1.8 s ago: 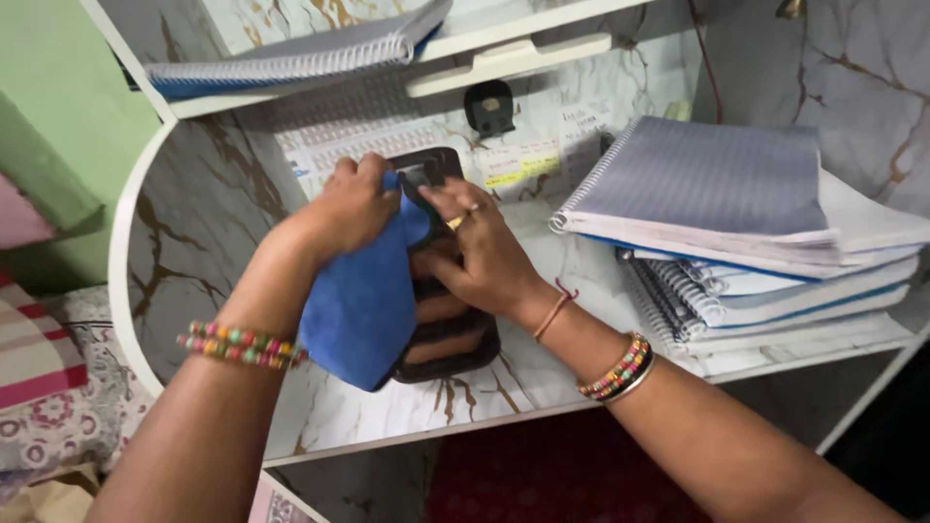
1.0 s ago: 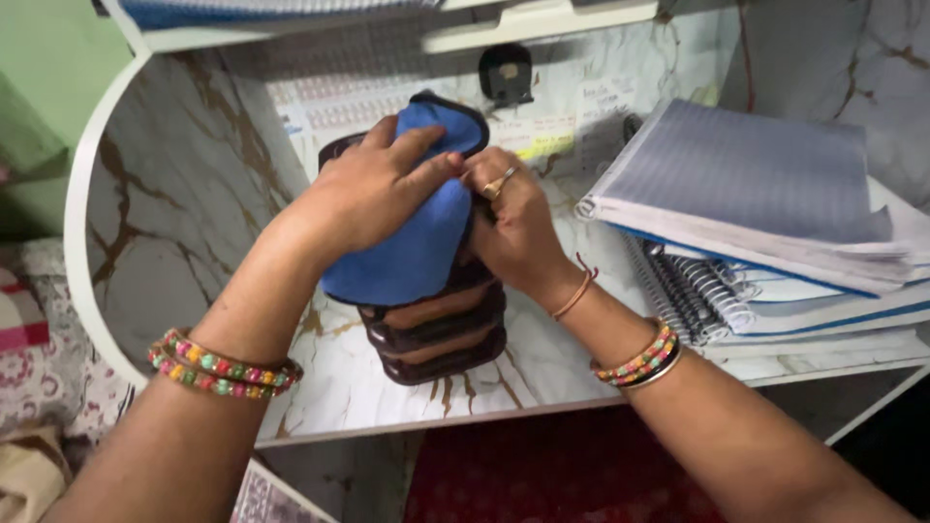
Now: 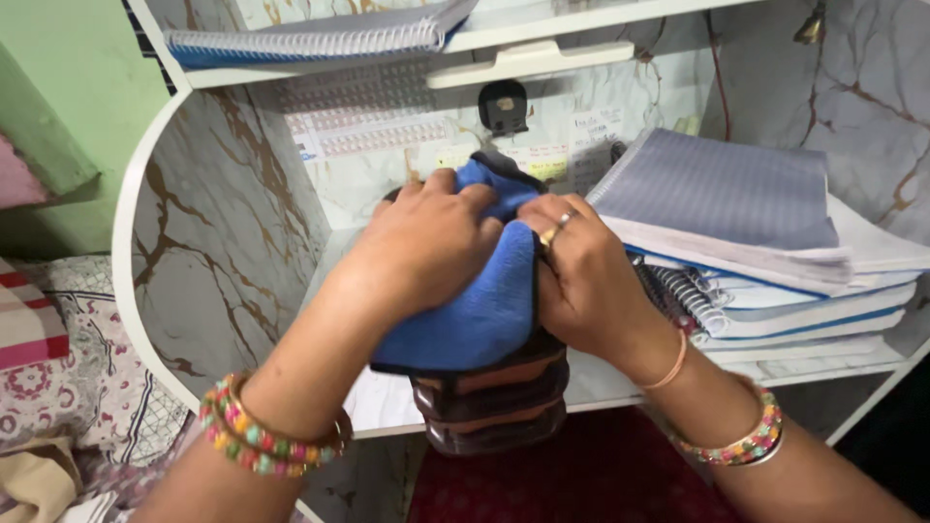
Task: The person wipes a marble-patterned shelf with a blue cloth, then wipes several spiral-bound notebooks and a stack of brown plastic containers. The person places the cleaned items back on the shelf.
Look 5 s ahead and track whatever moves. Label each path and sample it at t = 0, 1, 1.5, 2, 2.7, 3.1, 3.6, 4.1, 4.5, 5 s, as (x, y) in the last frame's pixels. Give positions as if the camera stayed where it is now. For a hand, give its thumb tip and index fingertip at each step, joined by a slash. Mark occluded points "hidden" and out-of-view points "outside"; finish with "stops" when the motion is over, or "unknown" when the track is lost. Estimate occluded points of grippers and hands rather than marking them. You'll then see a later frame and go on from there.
blue cloth with black edging: (472, 283) (350, 266) (400, 233) (381, 298) (377, 272) (400, 293) (384, 264) (375, 243) (383, 282) (464, 317)
brown plastic drawer organizer: (487, 349) (472, 304) (474, 300) (480, 296) (475, 298) (476, 293) (478, 293) (478, 286) (480, 282) (475, 267)
left hand: (491, 217)/(480, 187) (379, 232)/(381, 207) (405, 176)/(392, 157) (372, 258)/(398, 237) (364, 212)/(406, 199) (357, 252)/(387, 229) (362, 226)/(376, 205) (368, 215)/(383, 201) (383, 269)/(385, 244) (495, 338)/(484, 306)
right hand: (528, 252)/(513, 232) (426, 222)/(436, 189) (434, 219)/(425, 193) (431, 218)/(436, 186) (430, 217)/(435, 183) (432, 220)/(426, 187) (432, 215)/(430, 183) (435, 212)/(433, 180) stops

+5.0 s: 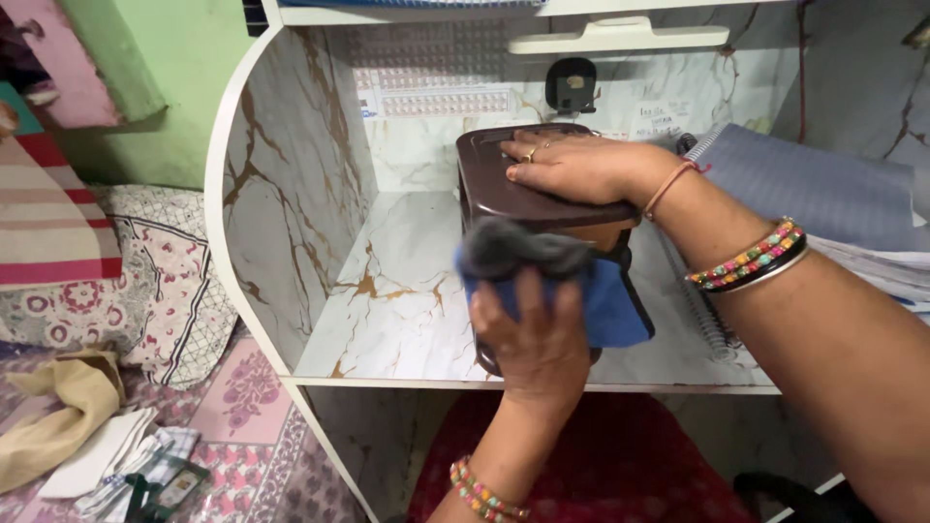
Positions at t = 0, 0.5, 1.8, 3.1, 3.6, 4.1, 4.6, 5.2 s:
blue cloth with black edging: (552, 279) (597, 265) (415, 318) (415, 318) (415, 318) (415, 318) (415, 318) (405, 306)
brown plastic drawer organizer: (545, 240) (537, 251) (541, 246) (536, 254) (538, 246) (535, 227) stops
tan plastic drawer with pens: (593, 234) (593, 234) (593, 234) (593, 234) (593, 234) (595, 247) (572, 285) (563, 285)
tan plastic drawer: (557, 306) (557, 306) (561, 305) (564, 305) (565, 283) hidden hidden hidden
left hand: (565, 309)/(562, 274) (647, 307)/(657, 270) (560, 362)/(540, 306) (616, 407)/(574, 333) (550, 327)/(544, 283) (566, 369)/(537, 291) (559, 405)/(535, 341) (440, 305)/(398, 266)

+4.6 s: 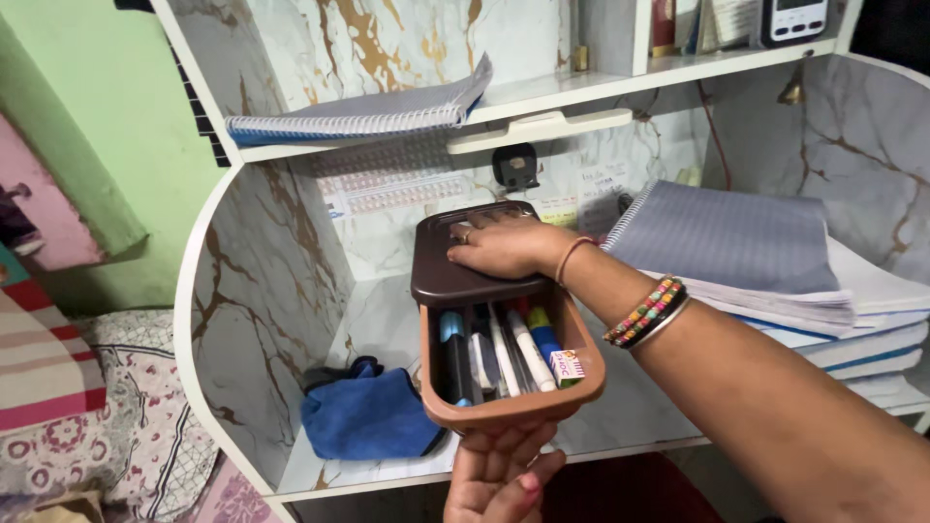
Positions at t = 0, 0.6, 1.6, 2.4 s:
blue cloth with black edging: (366, 414) (367, 401) (461, 254) (471, 253)
left hand: (527, 478)/(498, 414) (411, 388)/(368, 355) (466, 235)/(441, 201) (488, 239)/(465, 211)
right hand: (453, 254)/(457, 229) (451, 255)/(456, 229) (474, 224)/(462, 222) (465, 195)/(455, 183)

